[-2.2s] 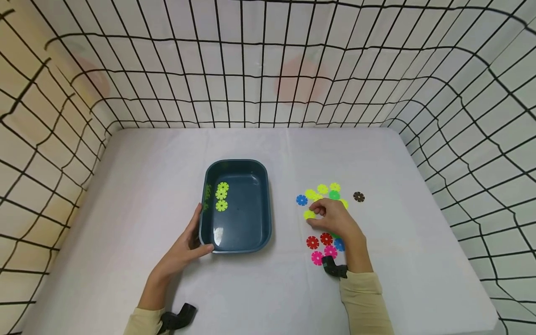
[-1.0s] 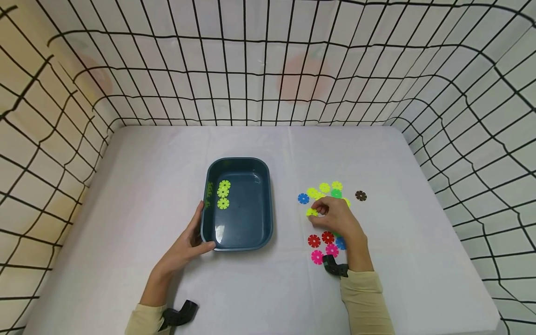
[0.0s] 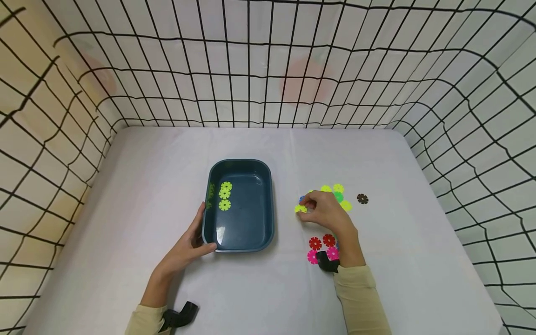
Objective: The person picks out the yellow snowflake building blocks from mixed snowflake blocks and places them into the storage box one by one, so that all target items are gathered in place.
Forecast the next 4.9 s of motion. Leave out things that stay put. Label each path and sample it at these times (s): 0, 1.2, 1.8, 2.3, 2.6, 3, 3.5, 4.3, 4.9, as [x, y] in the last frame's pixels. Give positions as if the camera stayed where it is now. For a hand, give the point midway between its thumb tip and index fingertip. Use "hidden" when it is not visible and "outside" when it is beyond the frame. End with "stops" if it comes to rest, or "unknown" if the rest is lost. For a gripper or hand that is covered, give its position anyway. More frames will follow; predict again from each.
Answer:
yellow snowflake block: [301, 209] [242, 185] [237, 182] [233, 183] [230, 184] [228, 186] [230, 186] [230, 189] [231, 197]
right hand: [303, 211] [245, 185] [240, 184] [235, 185] [234, 184] [230, 187] stops

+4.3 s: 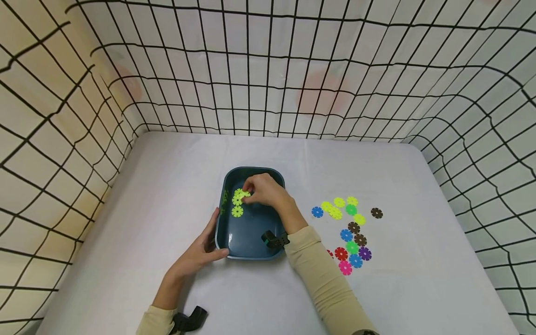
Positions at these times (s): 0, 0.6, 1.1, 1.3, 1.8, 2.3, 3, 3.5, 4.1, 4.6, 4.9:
right hand: [247, 196] [244, 195] [245, 191] [247, 189] [254, 187] [277, 187] [320, 197] [330, 201] [338, 210] stops

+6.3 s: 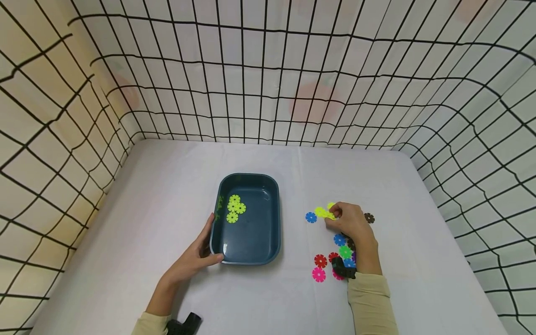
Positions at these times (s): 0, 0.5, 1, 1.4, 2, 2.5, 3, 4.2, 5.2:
yellow snowflake block: [327, 214] [327, 214] [327, 214] [328, 213] [322, 210] [310, 203] [297, 195] [259, 184] [237, 190]
right hand: [331, 217] [333, 216] [333, 216] [332, 215] [325, 212] [313, 206] [300, 198] [263, 186] [240, 192]

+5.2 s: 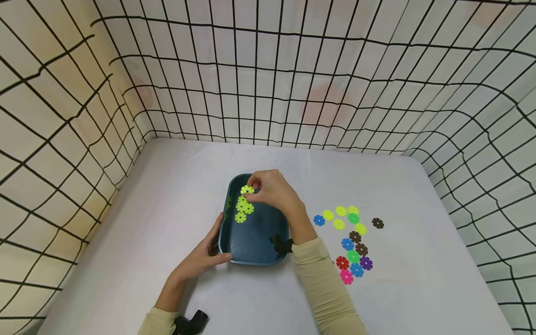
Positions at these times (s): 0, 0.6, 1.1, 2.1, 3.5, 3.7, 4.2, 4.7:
yellow snowflake block: [247, 190] [246, 191] [250, 194] [252, 196] [253, 201] stops
right hand: [250, 192] [250, 193] [252, 195] [255, 197] [250, 193] [251, 192] [262, 187] [286, 189]

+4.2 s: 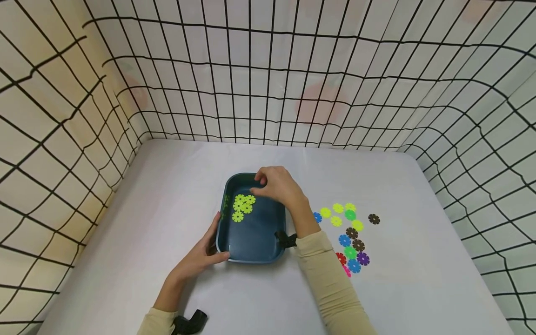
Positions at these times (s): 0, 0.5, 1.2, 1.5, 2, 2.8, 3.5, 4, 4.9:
yellow snowflake block: [336, 221] [336, 221] [336, 221] [336, 221] [336, 221] [336, 220] [336, 219] [336, 219] [328, 209]
right hand: [258, 186] [282, 187] [311, 198] [324, 204] [335, 214] [339, 221] [339, 220] [337, 221] [330, 210]

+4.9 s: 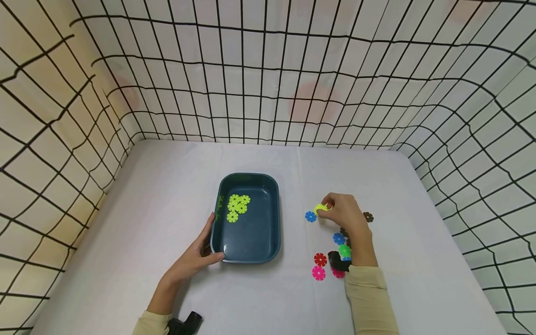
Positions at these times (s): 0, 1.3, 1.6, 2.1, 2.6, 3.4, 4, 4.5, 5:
yellow snowflake block: [322, 207] [278, 188] [267, 188] [250, 186] [242, 190] [230, 200] [235, 203] stops
right hand: [324, 209] [280, 190] [270, 190] [253, 189] [246, 191] [233, 201] [238, 204] stops

